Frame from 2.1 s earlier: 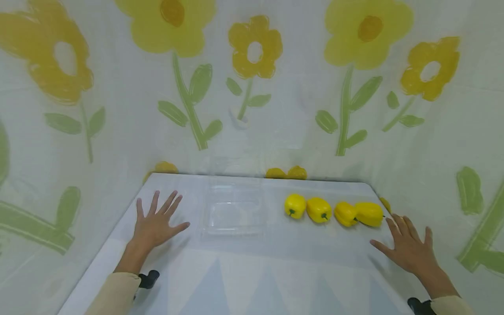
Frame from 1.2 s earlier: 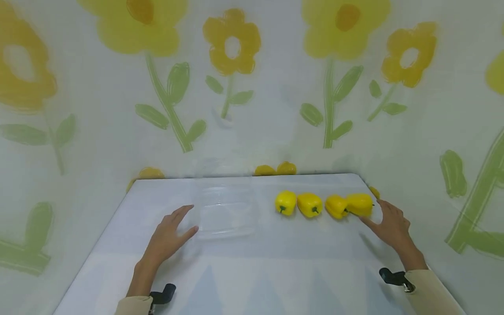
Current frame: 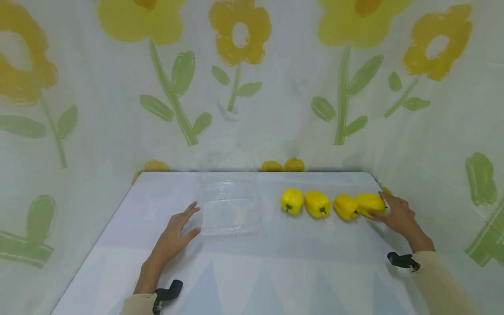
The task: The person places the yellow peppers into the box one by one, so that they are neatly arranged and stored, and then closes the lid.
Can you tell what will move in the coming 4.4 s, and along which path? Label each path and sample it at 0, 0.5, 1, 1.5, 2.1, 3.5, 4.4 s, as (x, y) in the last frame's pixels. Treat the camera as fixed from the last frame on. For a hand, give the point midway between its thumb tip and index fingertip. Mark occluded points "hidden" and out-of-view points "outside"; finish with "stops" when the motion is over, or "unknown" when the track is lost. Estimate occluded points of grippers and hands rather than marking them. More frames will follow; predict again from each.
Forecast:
yellow bell pepper: (370, 205) (374, 202) (377, 196) (368, 192) (347, 189) (298, 185) (275, 186)
right hand: (374, 202) (379, 198) (383, 194) (373, 190) (350, 188) (301, 185) (278, 186)

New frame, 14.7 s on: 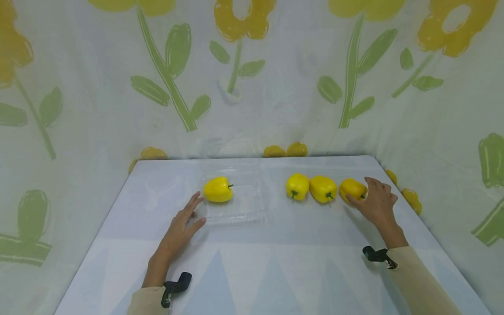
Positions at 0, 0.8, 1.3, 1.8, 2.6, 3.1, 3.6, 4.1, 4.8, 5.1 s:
yellow bell pepper: (353, 192) (352, 191) (355, 193) (353, 187) (331, 175) (316, 173) (299, 172) (288, 172) (272, 175) (267, 175)
right hand: (356, 188) (357, 190) (359, 192) (357, 186) (335, 177) (320, 175) (303, 174) (291, 174) (275, 175) (270, 175)

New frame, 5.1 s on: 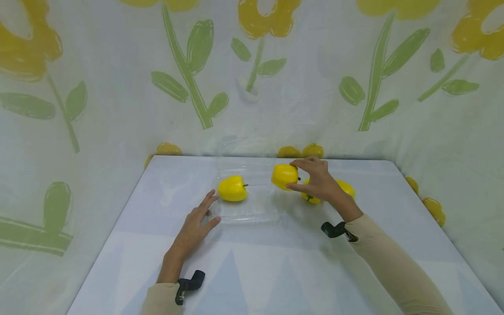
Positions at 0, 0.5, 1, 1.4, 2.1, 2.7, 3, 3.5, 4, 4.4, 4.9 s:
yellow bell pepper: (285, 177) (277, 177) (267, 178) (265, 181) (263, 185) stops
right hand: (287, 177) (279, 177) (269, 178) (266, 181) (263, 185) (262, 186) (263, 186) (272, 182) (290, 182) (303, 184) (316, 186)

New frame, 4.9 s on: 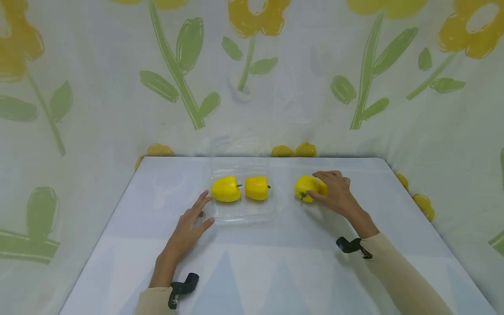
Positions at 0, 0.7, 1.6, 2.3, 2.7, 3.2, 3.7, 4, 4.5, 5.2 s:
yellow bell pepper: (333, 191) (333, 191) (333, 192) (336, 192) (339, 191) (338, 188) (332, 185) (327, 183) (320, 183) (310, 184)
right hand: (309, 185) (328, 185) (335, 191) (340, 191) (343, 191) (343, 189) (337, 187) (333, 186) (326, 185) (315, 187)

